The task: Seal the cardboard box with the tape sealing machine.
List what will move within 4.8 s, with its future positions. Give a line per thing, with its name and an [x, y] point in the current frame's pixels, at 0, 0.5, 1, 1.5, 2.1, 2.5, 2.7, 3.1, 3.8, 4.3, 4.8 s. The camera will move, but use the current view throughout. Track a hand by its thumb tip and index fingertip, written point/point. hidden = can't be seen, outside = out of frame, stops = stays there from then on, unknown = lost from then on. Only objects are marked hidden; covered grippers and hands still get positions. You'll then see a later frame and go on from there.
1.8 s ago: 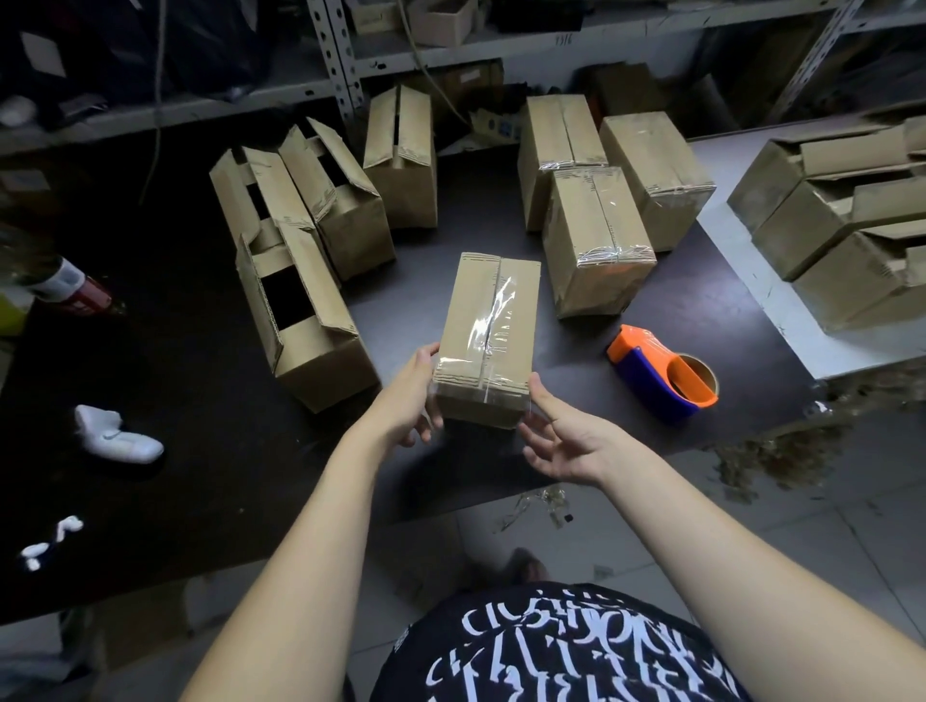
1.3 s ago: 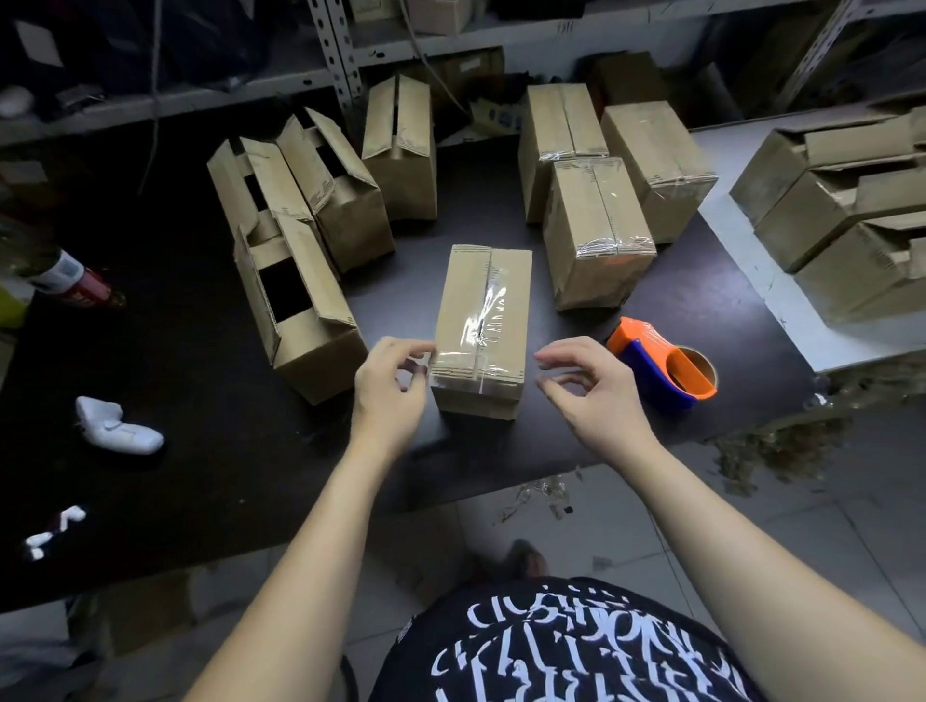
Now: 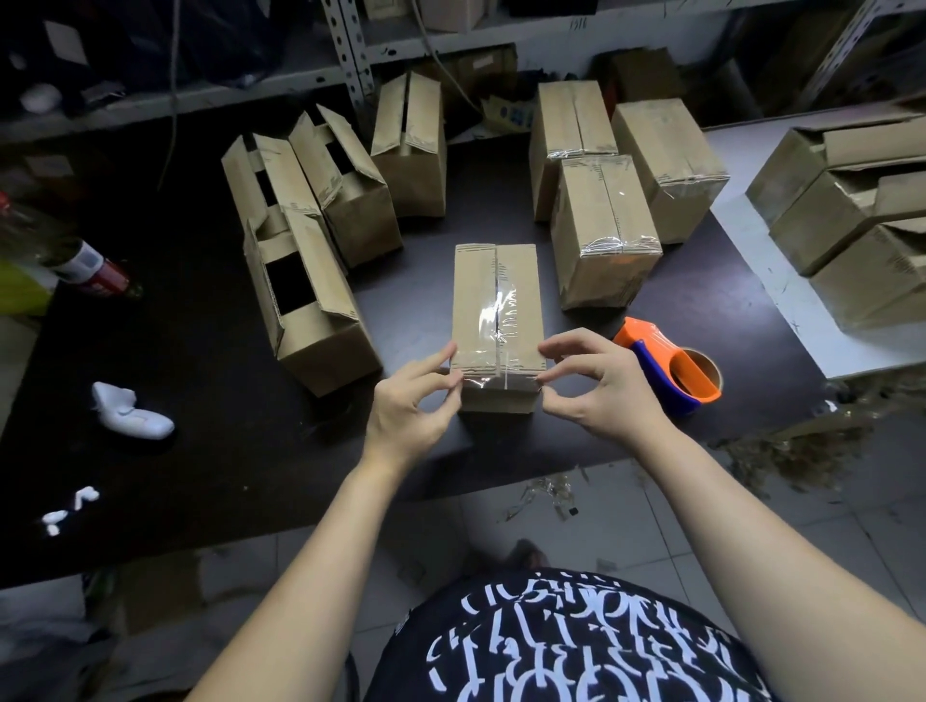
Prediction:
brown cardboard box: [498, 326] [498, 322] [498, 325] [468, 338] [488, 340] [497, 336] [496, 326] [506, 328] [539, 334] stops
orange and blue tape dispenser: [670, 365] [670, 365] [670, 365] [670, 365] [670, 365] [670, 365] [670, 365] [653, 353] [639, 307] [577, 322] [552, 326]
left hand: [458, 391]/[456, 380] [478, 371]/[480, 356] [494, 372]/[490, 356] [520, 396]/[508, 386] [434, 301]/[429, 303] [428, 327]/[400, 303] [440, 332]/[395, 297] [467, 349]/[427, 315] [553, 286]/[546, 246] [516, 303]/[544, 276] [496, 298]/[513, 274]
right hand: [543, 390]/[540, 384] [517, 376]/[514, 356] [519, 380]/[519, 355] [555, 385]/[547, 354] [546, 350]/[563, 326] [544, 356]/[574, 313] [555, 332]/[576, 309] [647, 367]/[675, 357] [620, 336]/[652, 323] [563, 367]/[602, 329] [545, 368]/[581, 329]

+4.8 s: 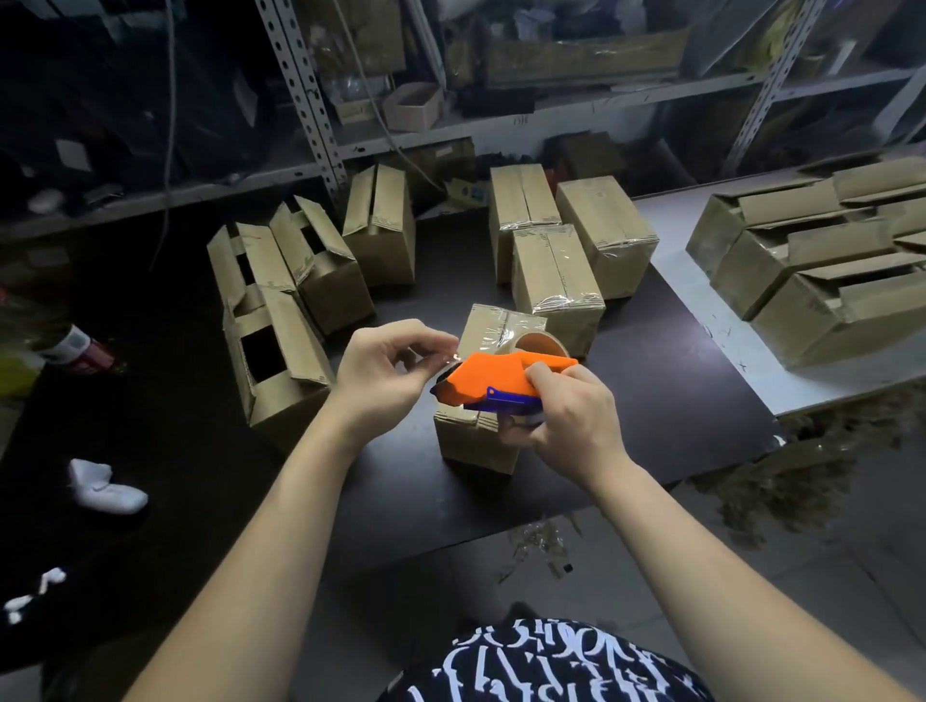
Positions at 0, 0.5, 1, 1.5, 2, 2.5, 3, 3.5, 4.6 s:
orange and blue tape dispenser: [503, 381] [555, 394] [560, 393] [583, 368] [620, 371] [597, 407] stops
left hand: [443, 359]/[455, 337] [446, 350]/[453, 333] [451, 327]/[461, 321] [475, 339]/[487, 332] [474, 335]/[481, 333] [469, 359]/[469, 357] [409, 358]/[410, 364] [435, 395]/[436, 400] [433, 386]/[443, 382]
right hand: [499, 420]/[527, 382] [543, 418]/[579, 409] [550, 412]/[583, 416] [582, 376]/[610, 402] [617, 373]/[638, 401] [514, 373]/[481, 337] [487, 421]/[487, 425] [530, 414]/[532, 424] [517, 441]/[524, 436]

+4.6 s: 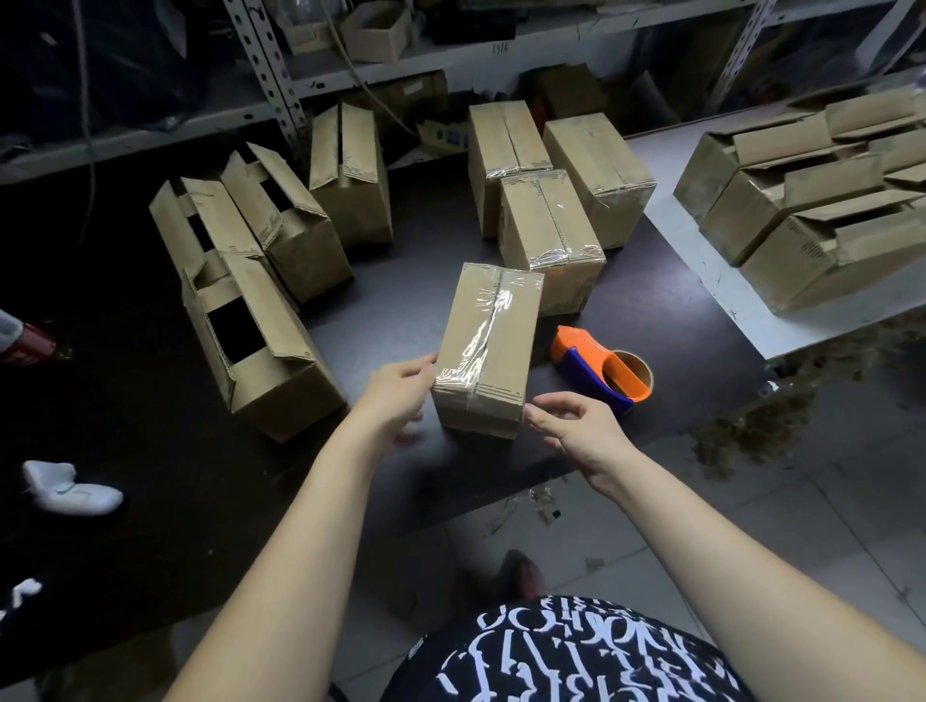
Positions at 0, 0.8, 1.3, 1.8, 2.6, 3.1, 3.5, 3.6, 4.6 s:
brown cardboard box: [488, 349] [489, 349] [491, 346] [492, 345] [494, 351] [512, 351] [510, 353] [507, 353] [502, 347]
left hand: [432, 356]/[440, 349] [471, 408]/[447, 357] [468, 403]/[458, 363] [470, 403]/[464, 366] [461, 409]/[430, 356] [443, 406]/[467, 381] [459, 402]/[470, 377] [462, 405]/[470, 387] [469, 399]/[473, 391]
right hand: [525, 407]/[530, 401] [503, 424]/[515, 378] [498, 410]/[499, 400] [505, 404]/[504, 399] [512, 407]/[509, 400] [571, 400]/[553, 397] [553, 413]/[537, 395] [551, 413]/[538, 394] [551, 395]/[547, 380]

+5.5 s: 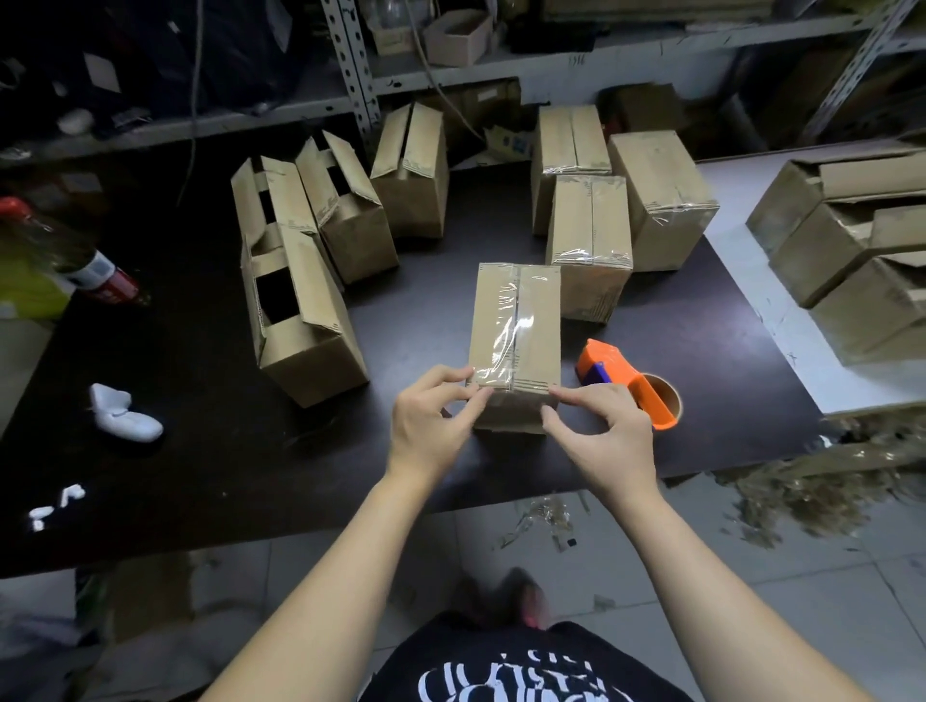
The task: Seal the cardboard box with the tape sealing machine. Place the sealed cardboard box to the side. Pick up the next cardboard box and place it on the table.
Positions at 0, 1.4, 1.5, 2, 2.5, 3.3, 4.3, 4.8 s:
brown cardboard box: [515, 344] [512, 343] [507, 339] [499, 285] [515, 241] stops
orange and blue tape dispenser: [629, 384] [629, 384] [629, 384] [629, 384] [629, 384] [629, 384] [629, 384] [614, 371]
brown cardboard box: [301, 317] [301, 317] [301, 317] [301, 317] [301, 317] [300, 316] [480, 388] [492, 387]
left hand: [482, 392]/[477, 391] [487, 395]/[470, 366] [479, 390]/[449, 349] [472, 326]/[454, 308] [472, 292]/[474, 275] [244, 271]/[242, 244] [431, 365]/[397, 326] [437, 367]/[406, 352]
right hand: [550, 408]/[552, 389] [554, 394]/[555, 375] [549, 387]/[548, 366] [538, 325]/[540, 307] [569, 277]/[583, 261] [328, 342]/[321, 316] [552, 339]/[550, 314] [615, 379]/[630, 374]

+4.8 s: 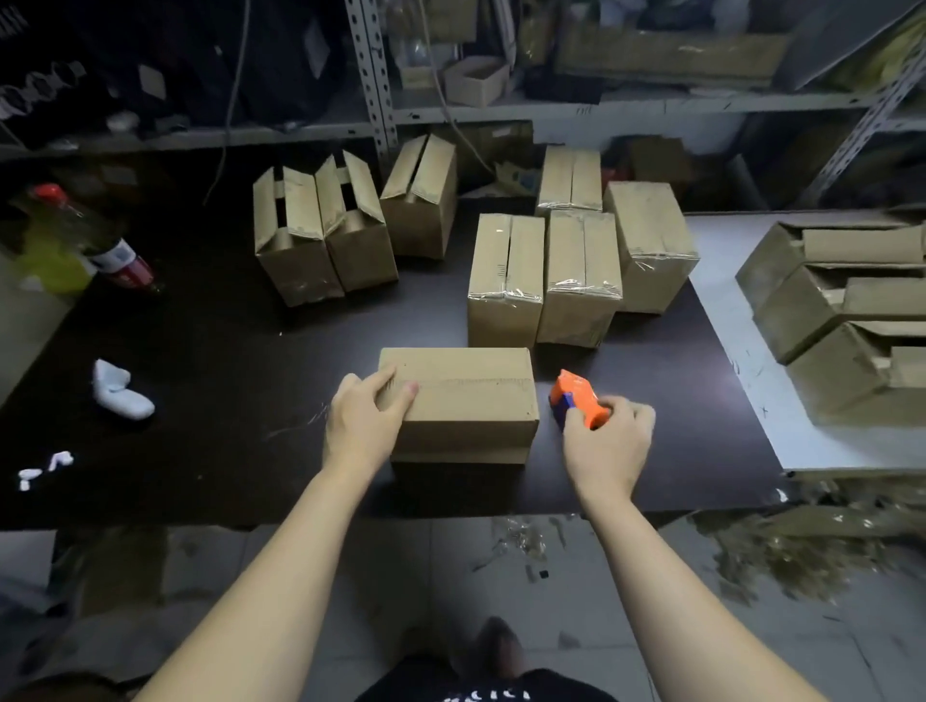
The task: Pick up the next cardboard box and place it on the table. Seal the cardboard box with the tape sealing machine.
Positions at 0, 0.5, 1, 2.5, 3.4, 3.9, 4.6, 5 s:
orange and blue tape dispenser: [583, 404] [587, 387] [531, 316] [507, 343] [482, 327] [480, 361] [497, 357] [495, 357]
brown cardboard box: [460, 404] [457, 405] [441, 409] stops
left hand: [409, 379]/[385, 363] [410, 384]/[387, 366] [429, 253]/[431, 222] [352, 316]/[322, 241] [407, 385]/[355, 320] [403, 406]/[358, 336] [346, 388]/[349, 392] [374, 400]/[350, 404]
right hand: [577, 411]/[593, 407] [566, 410]/[579, 417] [489, 344]/[525, 344] [480, 378]/[515, 335] [450, 360]/[483, 305] [452, 383]/[480, 338] [467, 382]/[497, 339] [466, 378]/[497, 335]

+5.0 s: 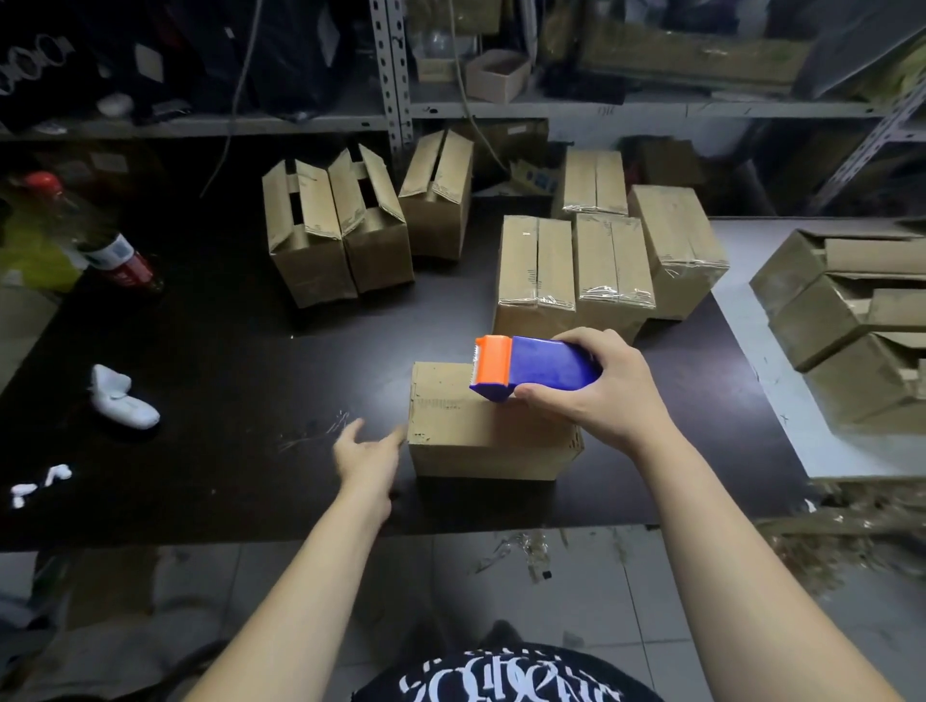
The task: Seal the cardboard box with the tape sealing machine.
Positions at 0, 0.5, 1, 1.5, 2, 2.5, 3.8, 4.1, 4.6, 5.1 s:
orange and blue tape dispenser: [534, 368] [533, 366] [554, 381] [598, 397] [624, 404] [644, 418] [617, 451] [628, 437] [606, 396] [552, 361]
brown cardboard box: [489, 426] [498, 413] [519, 409] [526, 405] [529, 403] [530, 397] [516, 394] [512, 397] [489, 397] [501, 412]
left hand: [403, 411]/[374, 414] [433, 364]/[425, 365] [433, 366]/[431, 364] [454, 355]/[428, 354] [475, 349]/[431, 348] [479, 345]/[436, 341] [472, 345]/[423, 338] [471, 360]/[418, 344] [442, 401]/[402, 411] [438, 378]/[436, 434]
right hand: [518, 394]/[547, 348] [534, 377]/[540, 348] [553, 384]/[555, 362] [600, 400]/[603, 380] [625, 409]/[636, 392] [644, 425]/[665, 408] [615, 419]/[640, 462] [625, 417]/[663, 452] [598, 410]/[607, 424] [541, 404]/[572, 398]

